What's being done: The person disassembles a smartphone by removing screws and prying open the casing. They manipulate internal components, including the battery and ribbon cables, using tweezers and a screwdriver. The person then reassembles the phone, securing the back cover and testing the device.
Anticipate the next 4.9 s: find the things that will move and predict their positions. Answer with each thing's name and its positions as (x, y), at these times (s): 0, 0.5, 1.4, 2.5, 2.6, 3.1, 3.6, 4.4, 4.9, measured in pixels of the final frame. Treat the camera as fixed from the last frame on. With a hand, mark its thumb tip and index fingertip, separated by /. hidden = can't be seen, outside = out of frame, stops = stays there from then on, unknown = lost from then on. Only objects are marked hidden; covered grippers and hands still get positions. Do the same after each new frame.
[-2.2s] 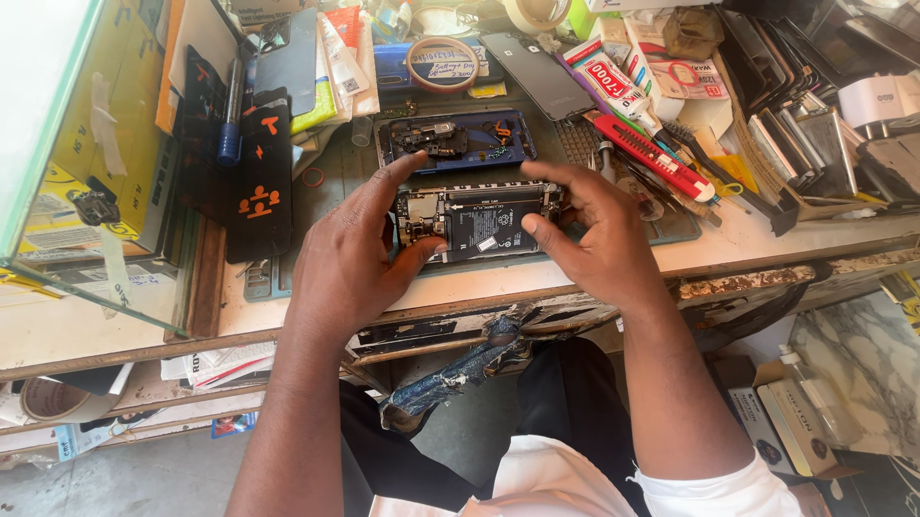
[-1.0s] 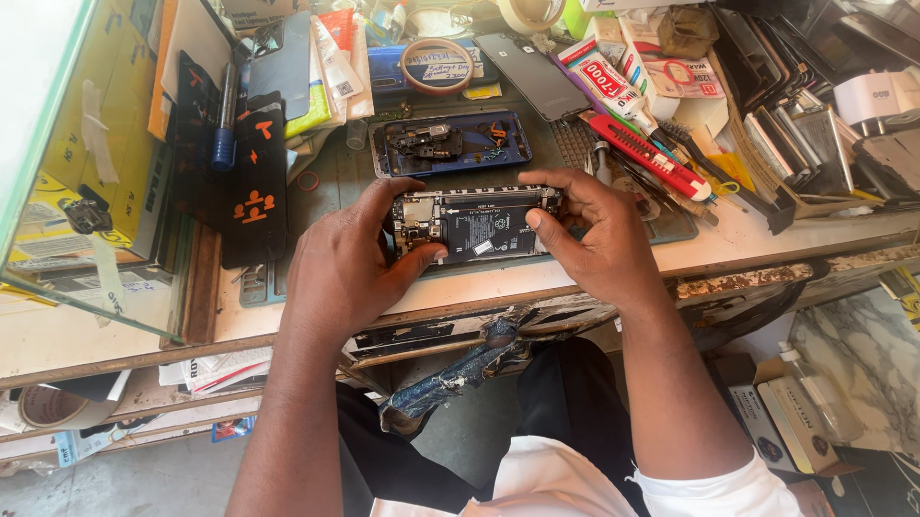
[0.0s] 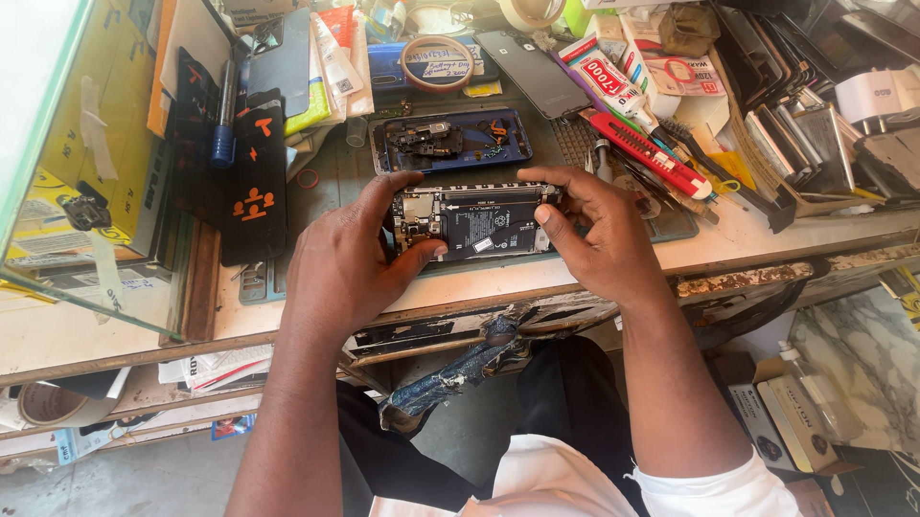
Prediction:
smartphone chassis with battery: (476, 221) (475, 221) (474, 219) (493, 229) (490, 229) (487, 219) (410, 201) (442, 230) (453, 229)
phone display panel: hidden hidden hidden (486, 214) (484, 215) (487, 215) (409, 193) (442, 227) (454, 226)
left hand: (441, 250)/(413, 178) (442, 248)/(412, 176) (443, 248)/(411, 177) (467, 277)/(427, 184) (468, 283)/(428, 188) (483, 279)/(439, 169) (405, 244)/(342, 163) (450, 274)/(402, 186) (459, 268)/(412, 186)
right hand: (534, 212)/(524, 173) (534, 209)/(523, 174) (548, 198)/(538, 158) (557, 223)/(573, 218) (555, 223)/(571, 224) (564, 226)/(580, 234) (600, 193)/(608, 169) (718, 206)/(724, 185) (709, 216)/(713, 207)

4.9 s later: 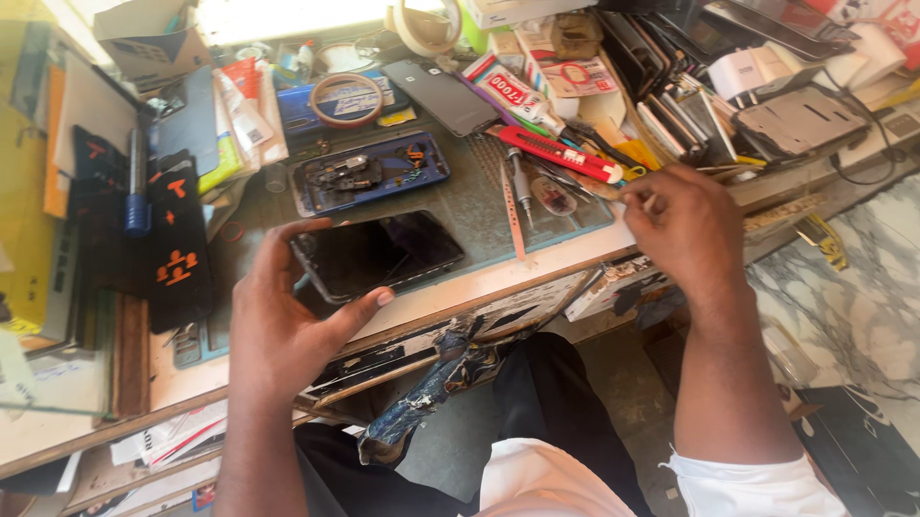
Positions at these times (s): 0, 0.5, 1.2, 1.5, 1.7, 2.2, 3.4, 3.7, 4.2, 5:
smartphone chassis with battery: (378, 257) (383, 252) (386, 249) (386, 249) (384, 249) (385, 252) (354, 210) (355, 210) (371, 239) (374, 249)
phone display panel: (378, 254) (383, 249) (385, 246) (386, 246) (384, 246) (385, 249) hidden hidden (370, 230) (374, 246)
worn metal pry blade: (604, 191) (636, 180) (701, 206) (608, 230) (556, 213) (532, 244) (493, 242) (485, 237) (494, 232) (484, 253)
left hand: (389, 294)/(330, 223) (391, 299)/(334, 214) (387, 310)/(340, 205) (388, 308)/(340, 205) (391, 307)/(337, 200) (389, 294)/(326, 203) (318, 183)/(322, 224) (318, 185)/(324, 226) (352, 242)/(325, 227) (369, 289)/(314, 190)
right hand: (626, 202)/(629, 192) (655, 183)/(657, 180) (740, 146)/(742, 137) (600, 194)/(603, 169) (556, 232)/(557, 178) (519, 254)/(511, 229) (488, 249)/(481, 224) (480, 247)/(472, 218) (493, 239)/(485, 213) (495, 257)/(483, 250)

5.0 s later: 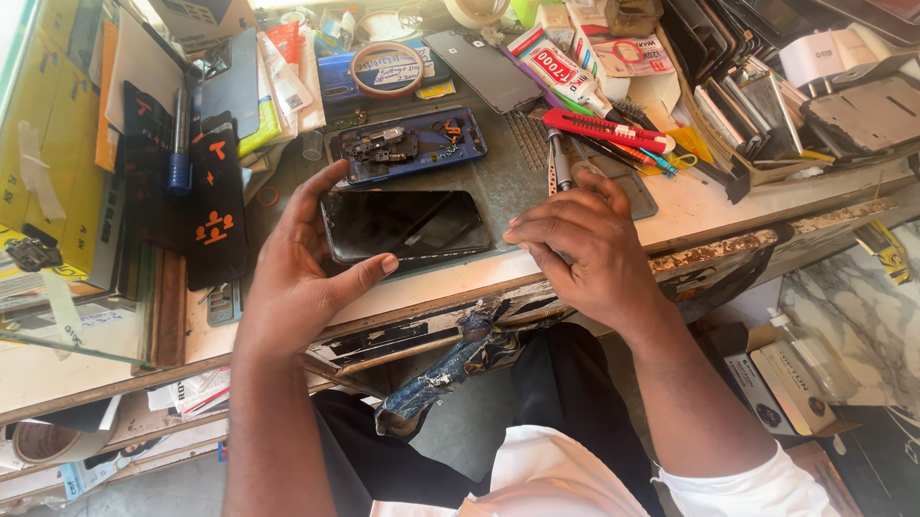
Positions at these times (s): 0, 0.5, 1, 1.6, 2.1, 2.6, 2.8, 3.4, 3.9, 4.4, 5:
smartphone chassis with battery: (405, 227) (407, 227) (428, 232) (430, 233) (430, 233) (430, 233) (435, 230) (431, 218) (427, 215) (428, 209) (431, 206)
phone display panel: (405, 224) (407, 226) (428, 231) (430, 233) (430, 233) (430, 233) (435, 230) (431, 221) (427, 220) (428, 213) (431, 211)
red utility knife: (608, 131) (608, 131) (608, 131) (608, 131) (597, 126) (676, 189) (728, 188) (594, 247) (614, 247) (597, 234) (610, 185)
worn metal pry blade: (517, 240) (506, 242) (613, 168) (550, 181) (578, 174) (613, 164) stops
left hand: (398, 267)/(350, 163) (409, 278)/(349, 170) (426, 274)/(376, 207) (425, 271)/(376, 202) (428, 278)/(380, 197) (435, 275)/(384, 202) (434, 278)/(390, 199) (414, 242)/(394, 182) (408, 236)/(381, 190) (410, 236)/(385, 178) (407, 237)/(390, 177)
right hand: (527, 244)/(516, 236) (519, 241)/(508, 239) (600, 173)/(613, 153) (573, 192)/(550, 171) (607, 131)/(594, 101) (685, 161)/(675, 108) (653, 206)/(655, 165) (544, 204)/(557, 175) (544, 223)/(546, 184) (532, 211)/(521, 185) (535, 185)/(521, 168)

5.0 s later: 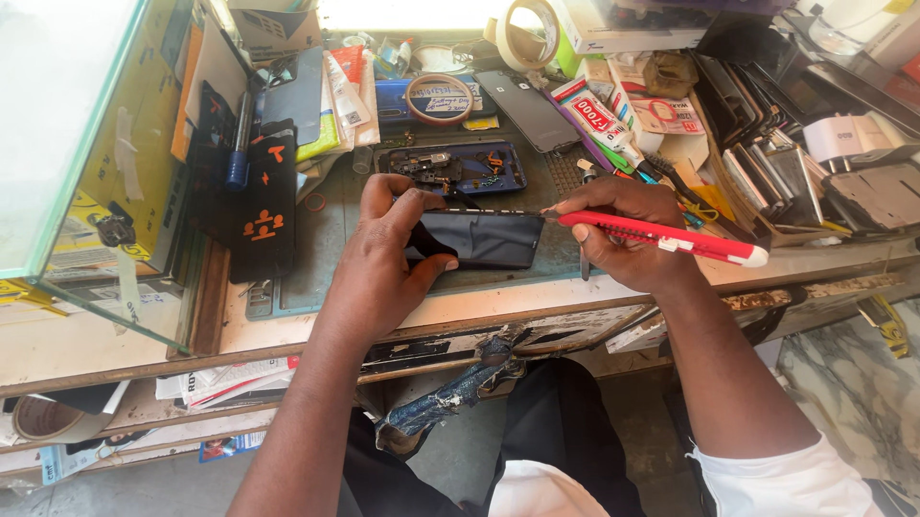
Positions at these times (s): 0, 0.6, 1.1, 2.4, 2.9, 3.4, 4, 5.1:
smartphone chassis with battery: (473, 236) (471, 235) (473, 235) (457, 237) (456, 225) (454, 228) (456, 228) (464, 226)
phone display panel: (473, 240) (471, 239) (473, 240) (457, 242) (457, 230) (455, 232) (457, 233) (466, 231)
red utility knife: (658, 237) (624, 291) (663, 210) (602, 228) (597, 225) (519, 211) (478, 234) (510, 229)
left hand: (448, 263)/(441, 204) (448, 263)/(441, 200) (448, 263)/(441, 204) (445, 260)/(402, 147) (435, 237)/(416, 192) (430, 233)/(409, 200) (430, 229)/(400, 195) (438, 225)/(417, 186)
right hand: (576, 227)/(566, 210) (563, 250)/(553, 228) (574, 215)/(560, 200) (525, 226)/(509, 203) (514, 216)/(502, 190) (444, 209)/(427, 183) (420, 210)/(399, 184) (444, 202)/(421, 181)

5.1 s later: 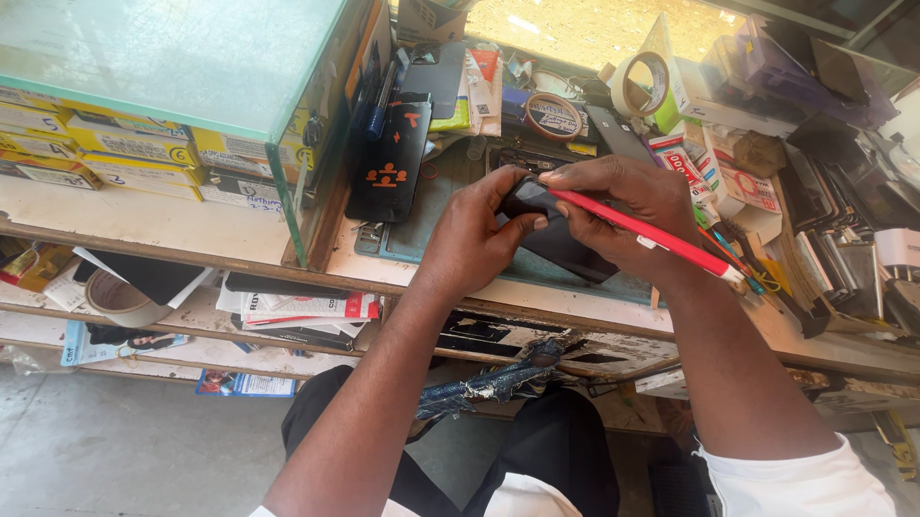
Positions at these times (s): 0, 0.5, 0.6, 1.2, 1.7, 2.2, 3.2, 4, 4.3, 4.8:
smartphone chassis with battery: (561, 233) (559, 232) (563, 231) (582, 244) (581, 244) (572, 248) (579, 229) (588, 235) (610, 263) (607, 270)
phone display panel: (561, 237) (560, 237) (563, 237) (579, 248) (577, 249) (569, 252) (573, 256) (567, 269) (587, 290) (588, 311)
red utility knife: (645, 233) (633, 226) (635, 215) (632, 174) (630, 166) (626, 158) (647, 163) (622, 326) (636, 345) (639, 359)
left hand: (544, 223)/(535, 185) (529, 214)/(520, 187) (529, 214)/(517, 190) (534, 230)/(523, 201) (531, 231)/(497, 202) (535, 236)/(506, 207) (551, 244)/(503, 215) (548, 264)/(529, 203) (555, 299)/(523, 280) (536, 316)/(523, 320)
right hand: (565, 203)/(559, 178) (556, 198)/(544, 175) (555, 196)/(541, 175) (548, 203)/(538, 181) (544, 200)/(535, 181) (534, 199)/(532, 186) (566, 157)/(548, 145) (613, 285)/(646, 261) (625, 302)/(671, 294) (622, 320)/(669, 311)

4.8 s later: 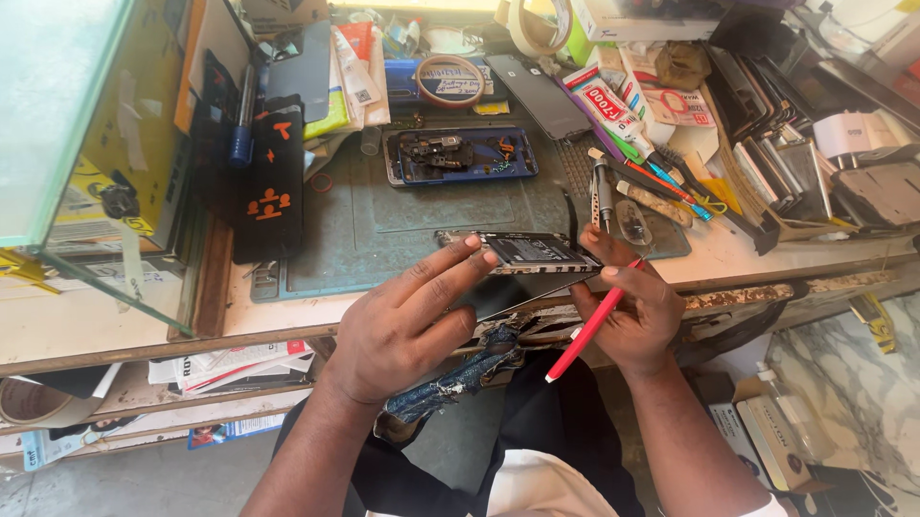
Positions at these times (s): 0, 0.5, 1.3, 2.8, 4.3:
smartphone chassis with battery: (520, 251) (511, 258) (490, 255) (490, 255) (498, 235)
phone display panel: (523, 292) (514, 293) (490, 217) (691, 99) (661, 158)
red utility knife: (591, 325) (590, 327) (587, 236) (728, 265) (771, 239)
left hand: (465, 315)/(450, 325) (480, 313)/(454, 308) (446, 187)/(421, 153) (416, 199)/(408, 173) (445, 224)/(425, 202)
right hand: (568, 285)/(609, 269) (570, 280)/(603, 266) (546, 209)/(570, 159) (683, 186)/(637, 100) (731, 176)/(637, 166)

